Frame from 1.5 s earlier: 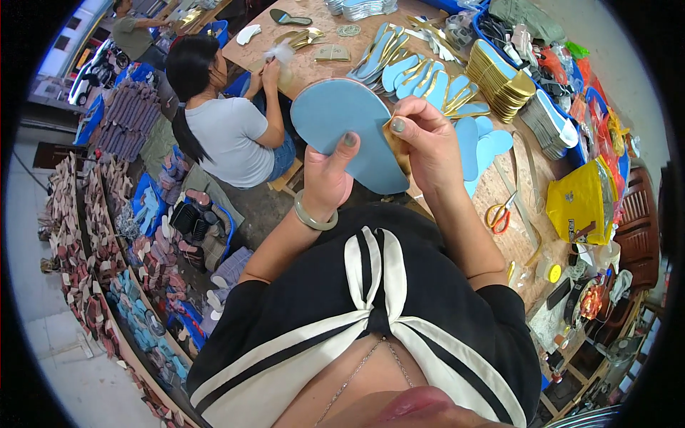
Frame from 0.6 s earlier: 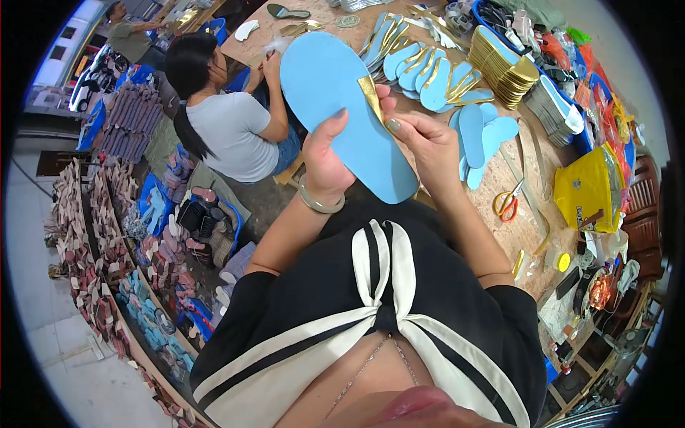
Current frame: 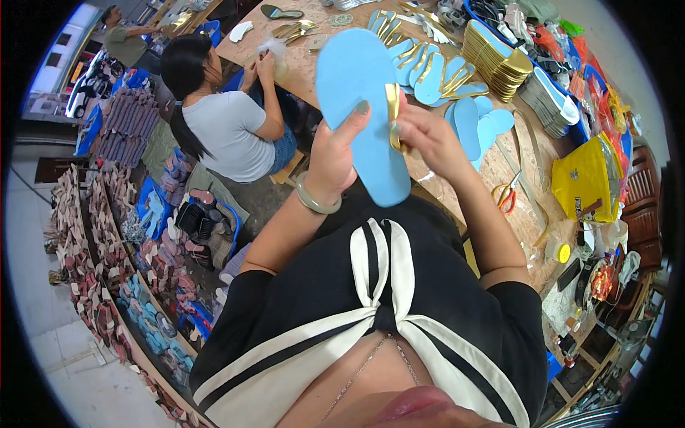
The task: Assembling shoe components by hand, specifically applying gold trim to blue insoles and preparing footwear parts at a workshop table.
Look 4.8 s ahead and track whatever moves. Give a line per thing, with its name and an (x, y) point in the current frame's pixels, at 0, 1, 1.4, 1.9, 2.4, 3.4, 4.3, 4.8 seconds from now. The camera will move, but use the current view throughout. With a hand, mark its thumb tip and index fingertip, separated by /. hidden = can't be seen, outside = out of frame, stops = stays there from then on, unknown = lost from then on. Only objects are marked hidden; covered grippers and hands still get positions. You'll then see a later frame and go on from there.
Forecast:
light blue insole: (364, 116) (303, 91) (311, 107) (292, 95) (362, 118) (378, 135) (372, 131) (359, 127)
gold trim strip: (394, 116) (345, 89) (344, 103) (330, 96) (376, 113) (387, 77) (346, 66) (332, 63)
left hand: (365, 102)/(384, 88) (323, 103)/(343, 82) (350, 111)/(355, 98) (328, 104)/(332, 89) (361, 100)/(357, 65) (401, 99)/(410, 91) (372, 87)/(380, 81) (343, 77)/(346, 72)
right hand: (392, 131)/(390, 125) (378, 127)/(375, 120) (369, 133)/(373, 129) (381, 134)/(377, 128) (396, 119)/(400, 118) (419, 74)/(417, 65) (383, 113)/(382, 99) (393, 123)/(390, 116)

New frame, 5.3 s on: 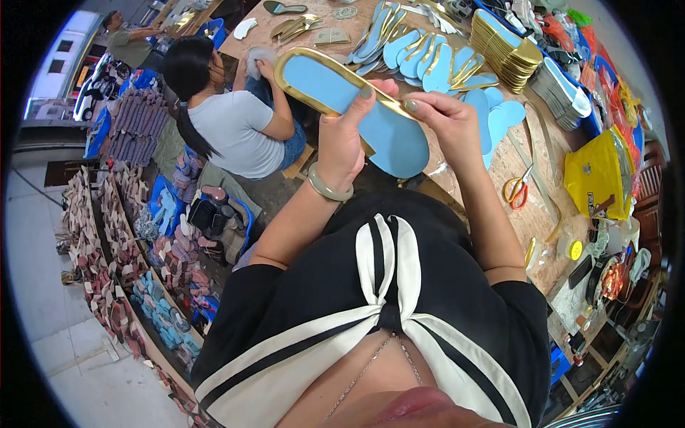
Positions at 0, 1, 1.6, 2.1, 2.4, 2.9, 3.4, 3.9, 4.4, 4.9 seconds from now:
light blue insole: (359, 113) (375, 105) (379, 127) (333, 146) (330, 134) (369, 199) (315, 152) (377, 133) (419, 135) (426, 142)
gold trim strip: (326, 62) (364, 39) (373, 78) (315, 102) (299, 93) (385, 205) (280, 116) (353, 77) (406, 66) (416, 78)
orange-handled scissors: (518, 188) (518, 188) (518, 188) (516, 183) (509, 165) (402, 179) (449, 185) (516, 192) stops
left hand: (370, 90)/(381, 84) (402, 124)/(414, 110) (404, 132)/(415, 132) (371, 146)/(373, 134) (363, 128)/(373, 121) (369, 174)/(362, 146) (337, 150)/(346, 134) (402, 138)/(408, 132) (403, 82)/(419, 83) (416, 80)/(432, 94)
right hand: (412, 106)/(405, 99) (417, 123)/(413, 122) (472, 144)/(464, 140) (509, 189)/(523, 189) (499, 175)/(513, 159) (390, 205)/(393, 168) (439, 178)/(442, 165) (477, 145)/(469, 146) (456, 138)/(447, 142) (448, 105)/(439, 106)

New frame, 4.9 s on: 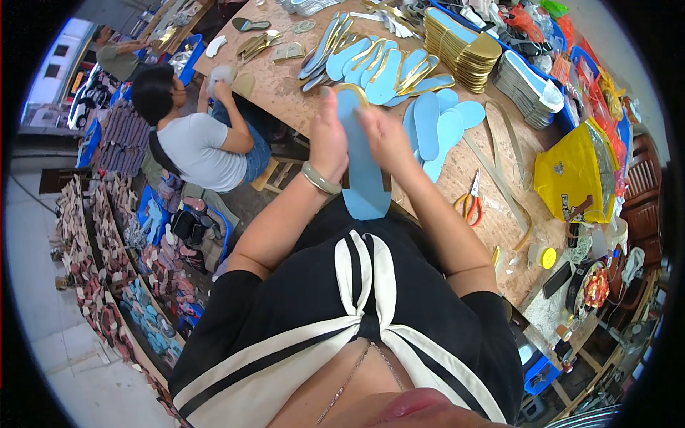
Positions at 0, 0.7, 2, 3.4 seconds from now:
light blue insole: (361, 153) (363, 70) (347, 57) (347, 57)
gold trim strip: (351, 89) (383, 39) (363, 55) (363, 55)
gold trim strip: hidden hidden (446, 145) (382, 167)
left hand: (325, 94)/(349, 105) (387, 75)/(368, 40) (456, 127)/(462, 132) (375, 172)/(382, 168)
right hand: (359, 115)/(357, 117) (361, 135)/(363, 132) (429, 183)/(431, 177) (393, 160)/(391, 156)

